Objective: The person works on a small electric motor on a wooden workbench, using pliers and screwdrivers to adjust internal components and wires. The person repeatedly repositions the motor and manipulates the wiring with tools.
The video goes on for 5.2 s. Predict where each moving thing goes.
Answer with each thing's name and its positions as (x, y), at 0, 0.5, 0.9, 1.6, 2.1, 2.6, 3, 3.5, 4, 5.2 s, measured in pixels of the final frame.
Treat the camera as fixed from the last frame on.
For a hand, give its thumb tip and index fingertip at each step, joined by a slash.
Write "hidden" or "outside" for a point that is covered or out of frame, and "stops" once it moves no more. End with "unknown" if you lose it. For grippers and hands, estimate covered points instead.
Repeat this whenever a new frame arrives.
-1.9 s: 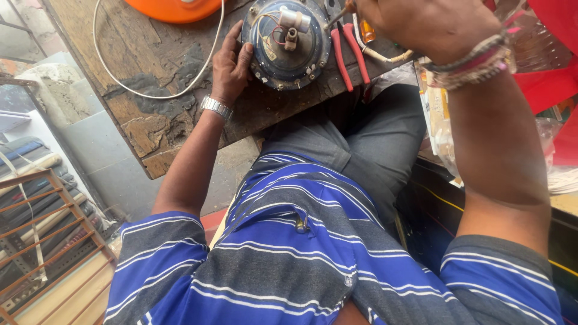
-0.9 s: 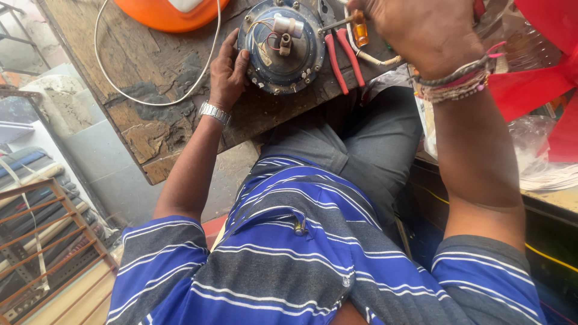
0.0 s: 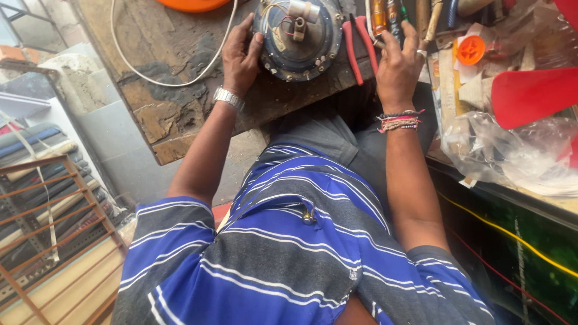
left hand: (260, 35)/(251, 14) (261, 9)/outside (259, 3)/(252, 4) (211, 92)/(207, 88) (278, 89)/(273, 72) (294, 87)/(286, 83) (292, 83)/(283, 81) (295, 83)/(280, 82) (292, 81)/(281, 82) (295, 94)/(297, 86)
right hand: (384, 50)/(386, 32) (330, 12)/(325, 1) (330, 6)/(328, 0) (233, 97)/(230, 94) (277, 122)/(269, 116) (282, 123)/(276, 110) (284, 122)/(278, 111) (283, 122)/(277, 111) (283, 121)/(276, 108) (288, 112)/(283, 106)

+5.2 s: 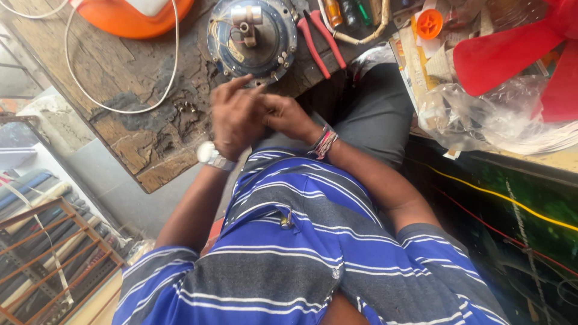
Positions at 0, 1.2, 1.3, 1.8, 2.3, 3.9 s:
long screwdriver with red, green and yellow handle: hidden hidden hidden hidden (473, 9) (355, 81)
left hand: (261, 101)/(261, 93) (259, 101)/(229, 77) (258, 100)/(228, 77) (258, 100)/(233, 78) (255, 98)/(231, 73) unknown
right hand: (260, 119)/(254, 114) outside outside outside (474, 26)/(489, 10) (347, 106)/(354, 85)

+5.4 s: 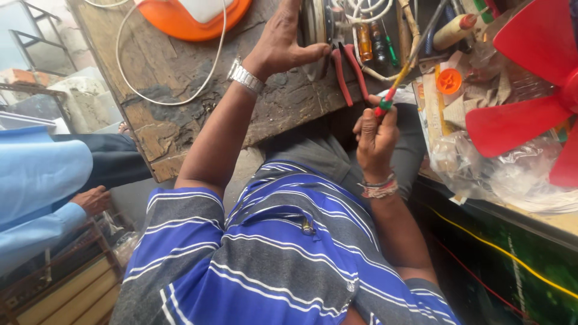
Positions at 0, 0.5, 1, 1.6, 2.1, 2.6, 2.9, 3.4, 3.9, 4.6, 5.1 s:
round blue-grey electric motor: (317, 34) (309, 33) (309, 34) (311, 59) (299, 20) (305, 18) (306, 17) (306, 23) (308, 29) (300, 28) (295, 30)
red-handled pliers: (346, 61) (346, 61) (346, 61) (346, 61) (346, 61) (346, 61) (346, 61) (346, 61) (346, 61) (346, 61) (357, 55)
long screwdriver with red, green and yellow handle: (387, 99) (369, 89) (381, 94) (356, 84) (353, 86) (363, 109) (332, 87) (397, 79) (414, 93) (355, 56) (323, 53)
left hand: (325, 48)/outside (312, 54)/outside (313, 53)/outside (321, 81)/(302, 11) (295, 13)/outside (288, 4)/outside (292, 3)/outside (321, 35)/outside (317, 37)/outside (310, 35)/outside (303, 38)/outside
right hand: (366, 109)/(367, 98) (361, 103)/(367, 92) (363, 98)/(360, 97) (340, 87)/(333, 70) (343, 101)/(340, 98) (323, 107)/(321, 109) (321, 100)/(322, 93) (388, 100)/(408, 86) (411, 113)/(434, 116) (349, 84)/(348, 71) (352, 81)/(361, 67)

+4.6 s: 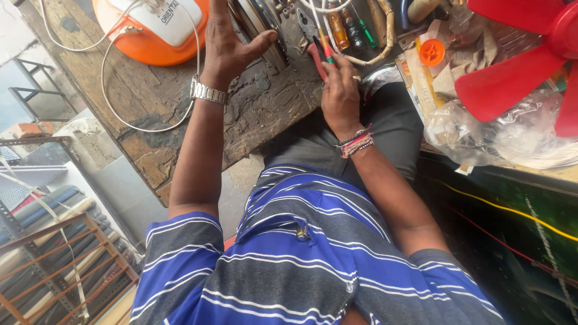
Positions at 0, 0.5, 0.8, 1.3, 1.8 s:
red-handled pliers: (315, 49) (323, 49) (321, 50) (353, 31) (321, 29)
long screwdriver with red, green and yellow handle: (326, 48) (294, 52) stops
left hand: (274, 37)/outside (269, 41)/outside (269, 50)/outside (268, 54)/outside (273, 53)/outside
right hand: (326, 77)/(322, 64) (330, 74)/(336, 57) (321, 83)/(331, 67) (341, 45)/(344, 36) (323, 64)/(321, 55)

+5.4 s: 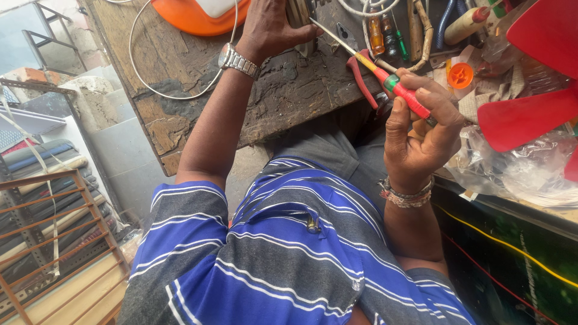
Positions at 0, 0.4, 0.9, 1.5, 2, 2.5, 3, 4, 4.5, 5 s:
round blue-grey electric motor: (304, 18) (304, 17) (306, 30) (307, 38) (306, 35) (311, 41) (306, 38) stops
long screwdriver with red, green and yellow handle: (384, 77) (389, 74) (396, 80) (378, 77) (361, 54) outside outside outside outside outside
left hand: (317, 35)/outside (316, 37)/outside (322, 59)/outside (322, 69)/outside (325, 55)/outside (320, 6)/outside outside outside outside outside
right hand: (398, 98)/(422, 91) (401, 97)/(427, 92) (409, 111)/(444, 105) (390, 104)/(421, 94) (366, 74)/(385, 58) (354, 7)/outside (348, 104)/(368, 71) unknown

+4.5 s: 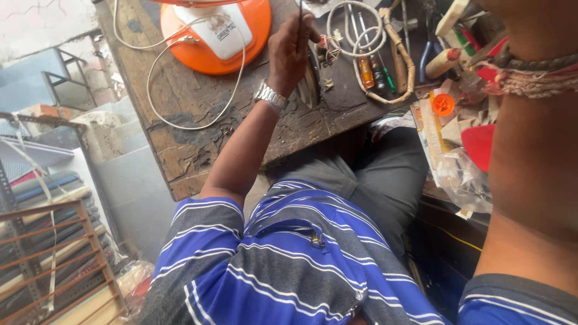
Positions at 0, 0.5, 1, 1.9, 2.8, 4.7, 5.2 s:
round blue-grey electric motor: (310, 72) (307, 75) (306, 75) (307, 80) (305, 88) hidden hidden
long screwdriver with red, green and yellow handle: (301, 16) (302, 20) (298, 20) hidden hidden (365, 91) (365, 91)
left hand: (307, 26)/(312, 22) (308, 30)/(312, 27) (306, 29)/(311, 25) (301, 29)/(310, 44) (320, 65)/(303, 40) unknown
right hand: (423, 72)/(442, 50) (412, 78)/(430, 57) (400, 80)/(418, 61) (350, 134)/(368, 112) unknown

